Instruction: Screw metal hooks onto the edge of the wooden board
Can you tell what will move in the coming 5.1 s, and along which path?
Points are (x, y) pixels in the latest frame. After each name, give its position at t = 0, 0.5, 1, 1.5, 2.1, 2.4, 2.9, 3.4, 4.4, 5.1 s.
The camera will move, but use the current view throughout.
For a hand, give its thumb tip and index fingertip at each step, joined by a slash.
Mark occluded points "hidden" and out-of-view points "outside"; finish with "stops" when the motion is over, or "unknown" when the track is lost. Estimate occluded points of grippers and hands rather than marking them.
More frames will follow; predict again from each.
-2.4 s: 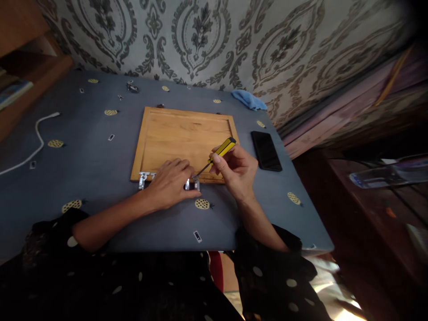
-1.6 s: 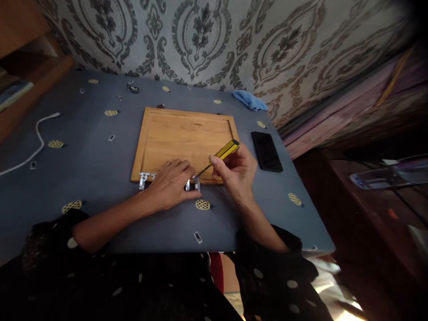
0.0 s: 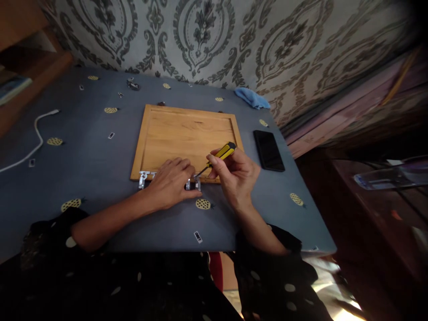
right hand: (205, 155)/(210, 157) (205, 162)/(207, 163) (203, 156)/(204, 150) (207, 158)/(203, 151) (203, 151)/(204, 150) (202, 149)/(206, 152) (203, 150)/(209, 154) (203, 148)/(209, 154) (212, 152)/(216, 159) (210, 154)/(210, 159)

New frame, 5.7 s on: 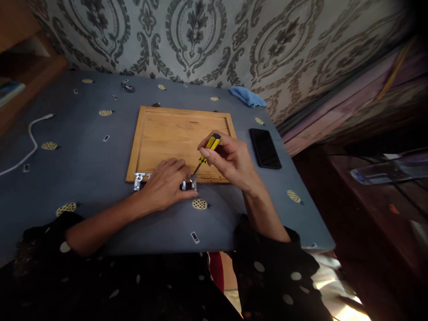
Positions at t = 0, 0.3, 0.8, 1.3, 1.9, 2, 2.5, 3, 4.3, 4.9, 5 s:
yellow and black screwdriver: (207, 152) (210, 154) (211, 154) (217, 156) (215, 158) (215, 158) (211, 156) (216, 159) (218, 158) stops
right hand: (196, 152)/(199, 153) (200, 153)/(204, 157) (198, 151)/(206, 156) (212, 149)/(214, 157) (207, 153)/(211, 160) (205, 154)/(211, 161) (202, 154)/(202, 157) (211, 154)/(209, 158) (207, 155)/(213, 160) (210, 157)/(215, 162) (211, 157)/(215, 161)

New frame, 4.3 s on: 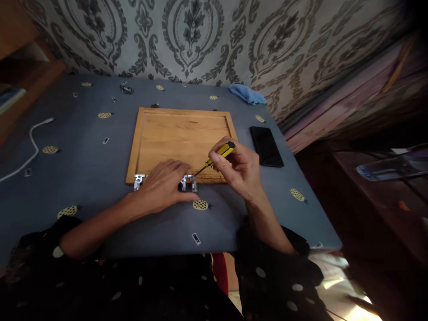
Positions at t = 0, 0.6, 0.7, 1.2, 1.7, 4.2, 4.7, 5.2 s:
yellow and black screwdriver: (216, 158) (219, 158) (219, 158) (221, 159) (228, 156) (211, 152) (215, 159) (219, 161)
left hand: (196, 197)/(188, 176) (197, 197)/(188, 179) (197, 197)/(190, 178) (196, 194)/(191, 177) (200, 192)/(193, 176) (185, 167)/(191, 164) (113, 104)/(109, 98) (114, 105)/(111, 99)
right hand: (205, 155)/(211, 160) (208, 157)/(214, 162) (209, 157)/(213, 161) (211, 161)/(212, 161) (219, 156)/(220, 159) (194, 154)/(205, 161) (209, 150)/(212, 161) (215, 155)/(215, 161)

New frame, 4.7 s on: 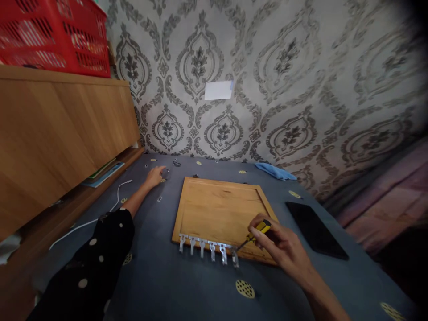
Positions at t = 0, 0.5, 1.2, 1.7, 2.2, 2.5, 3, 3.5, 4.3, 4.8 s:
yellow and black screwdriver: (255, 234) (258, 236) (260, 237) stops
left hand: (168, 172)/(166, 168) (167, 172)/(165, 168) (167, 175)/(166, 171) (166, 178)/(165, 174) (165, 180)/(164, 176) (167, 180)/(165, 176) (165, 183)/(164, 181) (166, 182)/(165, 184) (166, 182)/(164, 183) (164, 190)/(161, 194)
right hand: (249, 225)/(252, 235) (254, 230)/(255, 236) stops

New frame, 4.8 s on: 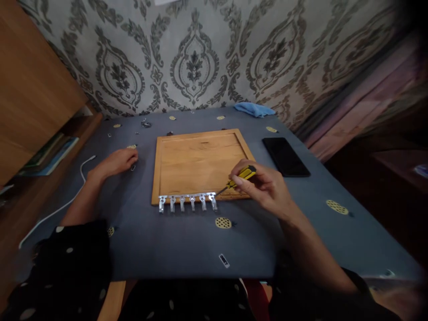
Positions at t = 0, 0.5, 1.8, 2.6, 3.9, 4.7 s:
left hand: (137, 159)/(135, 163) (139, 162)/(138, 164) (178, 181)/(174, 184) (210, 194)/(207, 197) stops

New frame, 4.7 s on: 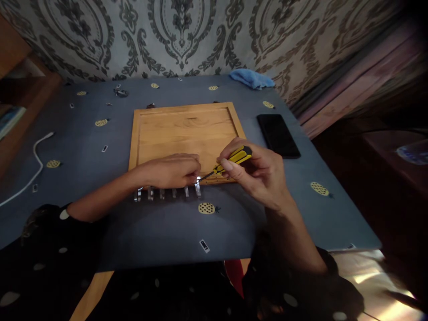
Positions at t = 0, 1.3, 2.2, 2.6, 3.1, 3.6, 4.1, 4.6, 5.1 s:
yellow and black screwdriver: (227, 163) (227, 164) (226, 164) (235, 161) (230, 163) (227, 166) (219, 165) (205, 162) (214, 160)
left hand: (194, 179)/(192, 182) (197, 175)/(193, 178) (202, 197)/(192, 182) stops
right hand: (216, 164)/(221, 167) (217, 164)/(221, 168) (216, 164)/(221, 168) (228, 155)/(229, 162) (224, 157)/(226, 163) (213, 165)/(222, 165) (217, 164)/(215, 162) (194, 164)/(199, 158) (204, 157)/(218, 158)

